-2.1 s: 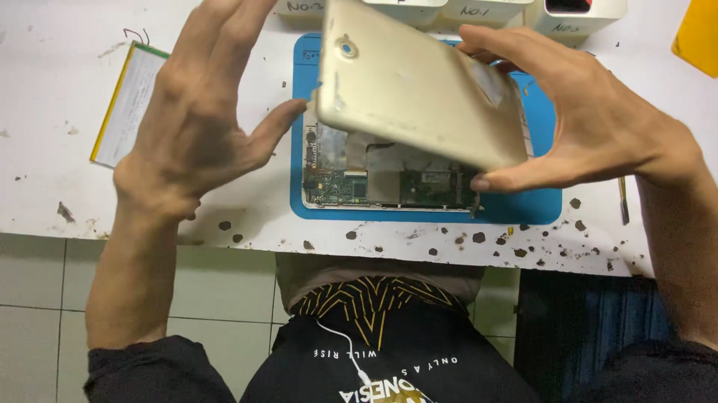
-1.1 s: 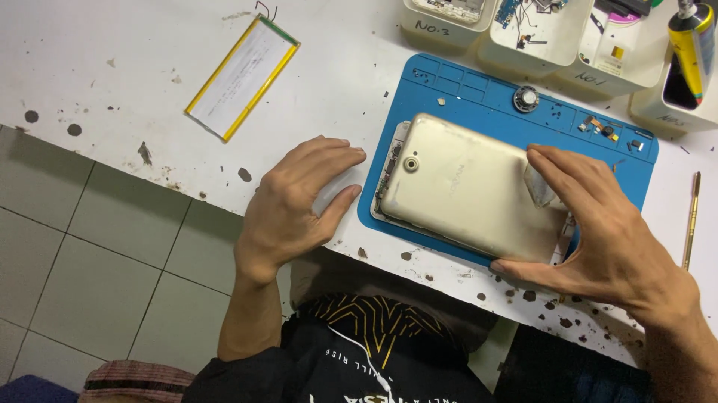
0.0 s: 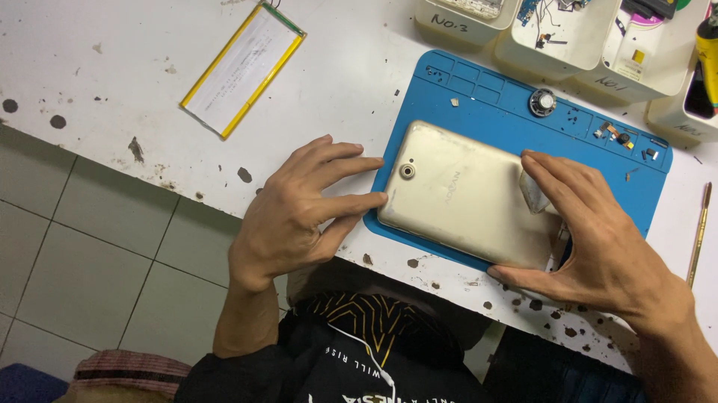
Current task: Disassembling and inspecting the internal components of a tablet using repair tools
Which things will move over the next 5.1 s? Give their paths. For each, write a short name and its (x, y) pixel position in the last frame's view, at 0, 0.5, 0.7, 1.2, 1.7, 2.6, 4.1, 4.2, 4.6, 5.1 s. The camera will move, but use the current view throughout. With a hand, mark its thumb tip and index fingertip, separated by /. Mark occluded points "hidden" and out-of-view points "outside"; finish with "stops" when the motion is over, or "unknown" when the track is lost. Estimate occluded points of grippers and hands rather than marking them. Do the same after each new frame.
gold tablet back cover: (471, 196) (471, 196) (471, 195) (605, 140) (494, 187) (472, 199) outside outside outside outside
opened tablet body with green circuit board: (408, 199) (408, 199) (408, 199) (408, 199) (408, 199) (408, 199) (408, 199) (408, 199) (424, 201) (511, 225)
left hand: (367, 210)/(385, 195) (354, 205)/(383, 201) (353, 191)/(375, 188) (353, 183)/(367, 175) (351, 181)/(368, 170) (394, 253)/(446, 131) (403, 244)/(493, 109) (404, 247)/(496, 130) (407, 234)/(514, 140) (419, 198)/(497, 174)
right hand: (497, 279)/(525, 161) (495, 279)/(523, 159) (496, 276)/(525, 158) (618, 273)/(654, 121) (518, 272)/(569, 144) (497, 280)/(531, 159) unknown

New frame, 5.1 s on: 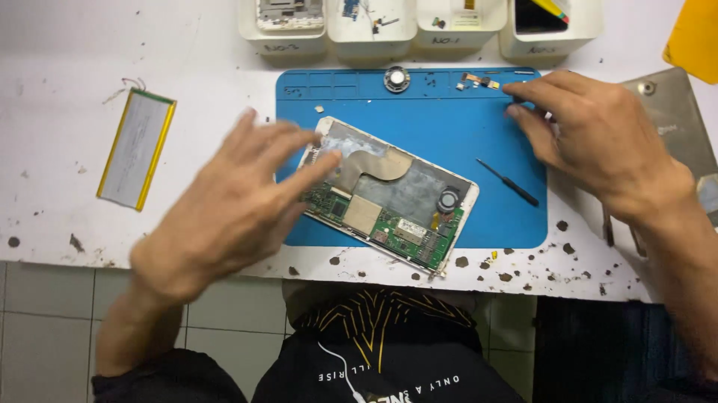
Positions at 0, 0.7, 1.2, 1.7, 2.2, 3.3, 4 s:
gold tablet back cover: (676, 140) (676, 140) (676, 140) (676, 140) (676, 140) (667, 167) (662, 166)
opened tablet body with green circuit board: (384, 196) (369, 189) (375, 192) (378, 200) (369, 206) (367, 210) (353, 210)
small camera module with flex cable: (480, 81) (497, 79) (482, 112) (479, 130) (478, 136) (676, 64) hidden
left hand: (296, 201)/(345, 157) (431, 271)/(436, 253) (432, 283)/(434, 269) (412, 304)/(422, 291) (379, 320)/(392, 306) (349, 277)/(353, 265) (434, 331)/(436, 322)
right hand: (517, 114)/(512, 84) (501, 90)/(506, 78) (486, 125)/(488, 111) (488, 135)/(479, 138) (482, 148)/(486, 149) (616, 133)/(687, 51) (695, 56)/(682, 53)

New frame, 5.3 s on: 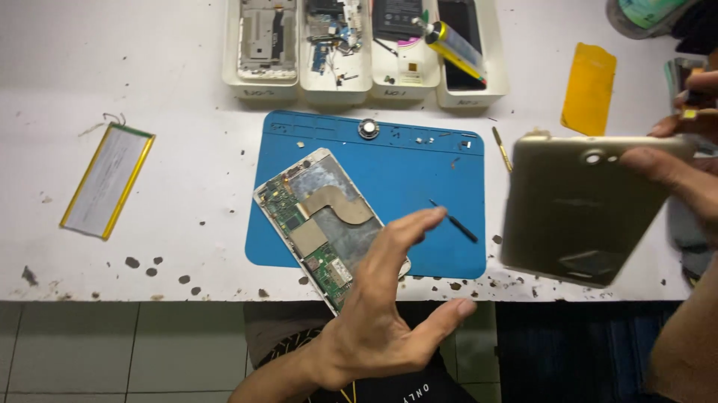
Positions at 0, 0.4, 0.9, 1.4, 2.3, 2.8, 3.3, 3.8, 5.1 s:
gold tablet back cover: (586, 209) (461, 272) (369, 288) (375, 270) (383, 265) (383, 269) (428, 267) (471, 267) (450, 260)
small camera module with flex cable: (690, 101) (593, 126) (403, 176) (388, 188) (381, 204) (376, 202) hidden hidden hidden
left hand: (466, 302)/(439, 213) (421, 230)/(344, 144) (322, 289)/(398, 208) (317, 262)/(352, 273) (342, 274)/(379, 206) (348, 277)/(375, 187) (446, 300)/(393, 186) (476, 275)/(429, 202) (443, 260)/(408, 212)
right hand: (631, 153)/(686, 80) (583, 167)/(608, 110) (403, 196)/(408, 168) (391, 200)/(390, 183) (388, 203)/(388, 188) (380, 204)/(380, 195) (479, 279)/(423, 209) (552, 241)/(487, 210) (494, 221)/(468, 202)

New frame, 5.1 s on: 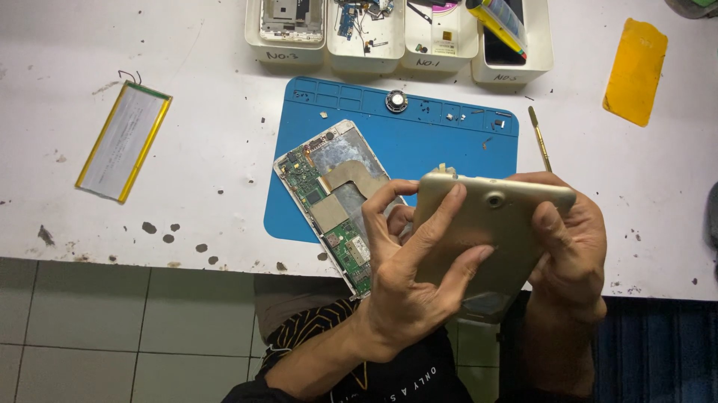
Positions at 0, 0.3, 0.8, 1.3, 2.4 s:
gold tablet back cover: (488, 246) (496, 241) (471, 247) (435, 251) (393, 242)
left hand: (485, 246)/(457, 192) (483, 246)/(460, 200) (457, 267)/(404, 189) (421, 263)/(392, 206) (391, 254)/(331, 185)
right hand: (546, 208)/(511, 187) (518, 211)/(522, 176) (494, 217)/(513, 175) (461, 217)/(445, 189) (403, 186)/(375, 163)

